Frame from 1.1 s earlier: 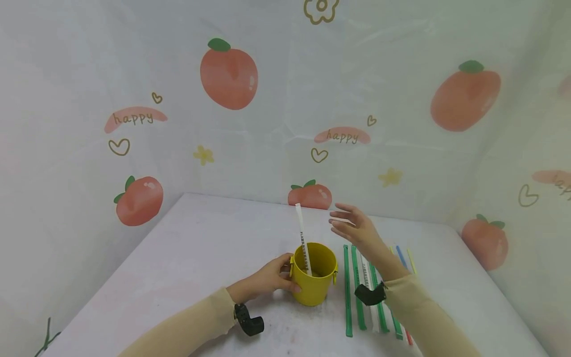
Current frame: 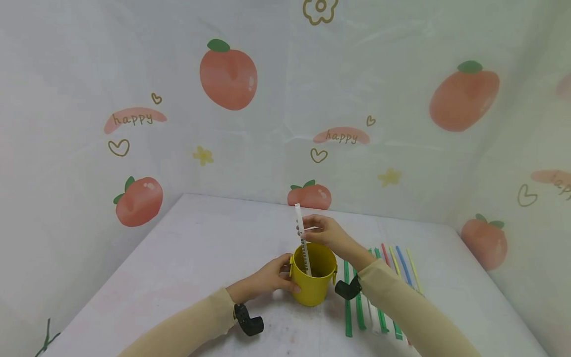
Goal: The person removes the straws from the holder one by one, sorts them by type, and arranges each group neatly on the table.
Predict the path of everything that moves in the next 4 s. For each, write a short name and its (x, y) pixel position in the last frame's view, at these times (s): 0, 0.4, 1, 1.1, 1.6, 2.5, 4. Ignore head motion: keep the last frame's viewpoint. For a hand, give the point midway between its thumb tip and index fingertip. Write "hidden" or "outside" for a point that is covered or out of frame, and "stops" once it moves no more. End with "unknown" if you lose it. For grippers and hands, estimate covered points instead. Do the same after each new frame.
white paper-wrapped straw: (304, 247) (305, 244) (328, 219) (342, 209) (399, 200) (436, 262) (433, 300)
right hand: (298, 231) (299, 231) (332, 199) (348, 188) (404, 183) (435, 240) (425, 275)

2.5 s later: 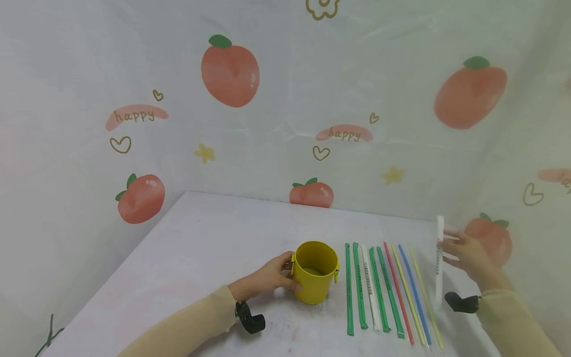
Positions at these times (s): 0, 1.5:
white paper-wrapped straw: (439, 262) (436, 299)
right hand: (438, 240) (428, 275)

